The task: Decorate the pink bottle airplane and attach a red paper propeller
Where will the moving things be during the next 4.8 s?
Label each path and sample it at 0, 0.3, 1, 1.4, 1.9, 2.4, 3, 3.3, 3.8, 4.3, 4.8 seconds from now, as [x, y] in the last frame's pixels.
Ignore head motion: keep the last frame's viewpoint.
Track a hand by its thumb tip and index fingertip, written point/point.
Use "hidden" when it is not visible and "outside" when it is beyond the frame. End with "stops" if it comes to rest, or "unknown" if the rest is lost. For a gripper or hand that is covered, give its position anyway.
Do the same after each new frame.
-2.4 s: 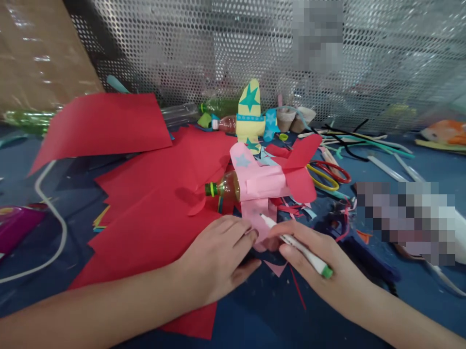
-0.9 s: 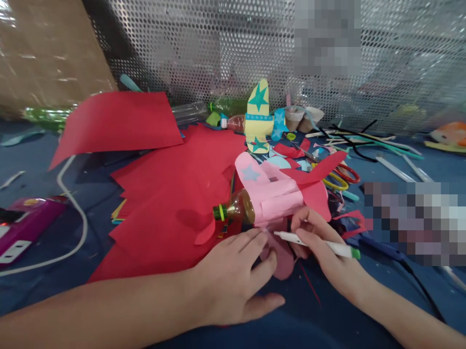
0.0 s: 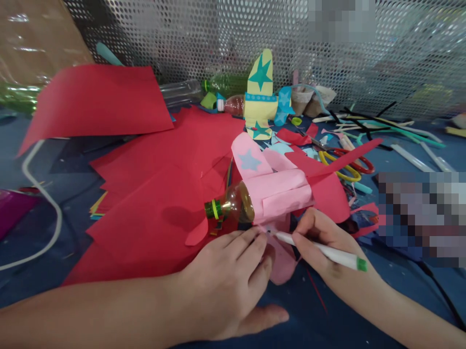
left hand: [292, 313]/[270, 258] [289, 306]/[270, 256] [289, 307]/[271, 256] [288, 307]/[270, 256] [289, 305]/[270, 255] [289, 302]/[270, 256] [290, 302]/[271, 256] [287, 303]/[270, 255] [283, 297]/[271, 255] [287, 298]/[271, 257] [290, 300]/[274, 260]

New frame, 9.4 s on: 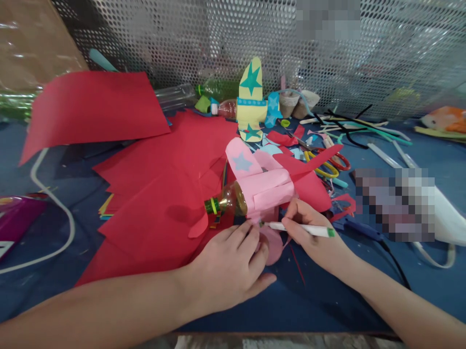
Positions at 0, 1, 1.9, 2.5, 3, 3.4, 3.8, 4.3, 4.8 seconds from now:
white marker with green end: [301, 229] [301, 228] [306, 230] [305, 230] [306, 231] [306, 232] [311, 236] [306, 236] [305, 236]

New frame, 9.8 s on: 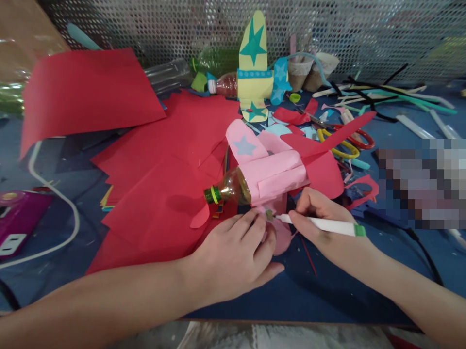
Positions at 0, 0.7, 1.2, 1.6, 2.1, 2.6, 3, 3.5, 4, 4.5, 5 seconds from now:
white marker with green end: [320, 224] [321, 225] [320, 225] [322, 222] [322, 221] [320, 222] [320, 222] [330, 225] [313, 228] [305, 222] [305, 223]
left hand: [282, 261]/[271, 231] [281, 260]/[271, 230] [282, 261]/[270, 231] [282, 261]/[271, 230] [282, 261]/[272, 231] [282, 260]/[271, 230] [282, 260]/[271, 230] [281, 259]/[268, 234] [284, 264]/[268, 232] [285, 270]/[265, 235] [285, 270]/[265, 235]
right hand: [290, 214]/[307, 223] [289, 214]/[305, 223] [289, 213]/[305, 222] [289, 212]/[306, 221] [290, 211]/[307, 220] [289, 213]/[304, 220] [288, 211]/[304, 220] [294, 208]/[299, 216] [281, 220]/[293, 223] [277, 215]/[288, 223] [278, 213]/[289, 223]

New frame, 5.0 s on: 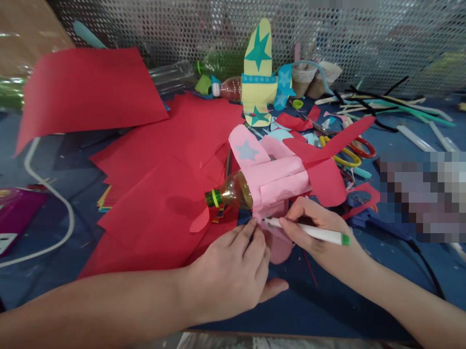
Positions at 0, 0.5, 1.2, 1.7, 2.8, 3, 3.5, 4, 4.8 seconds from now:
right hand: [280, 220]/[291, 231] [279, 220]/[292, 231] [279, 220]/[292, 230] [281, 219]/[294, 231] stops

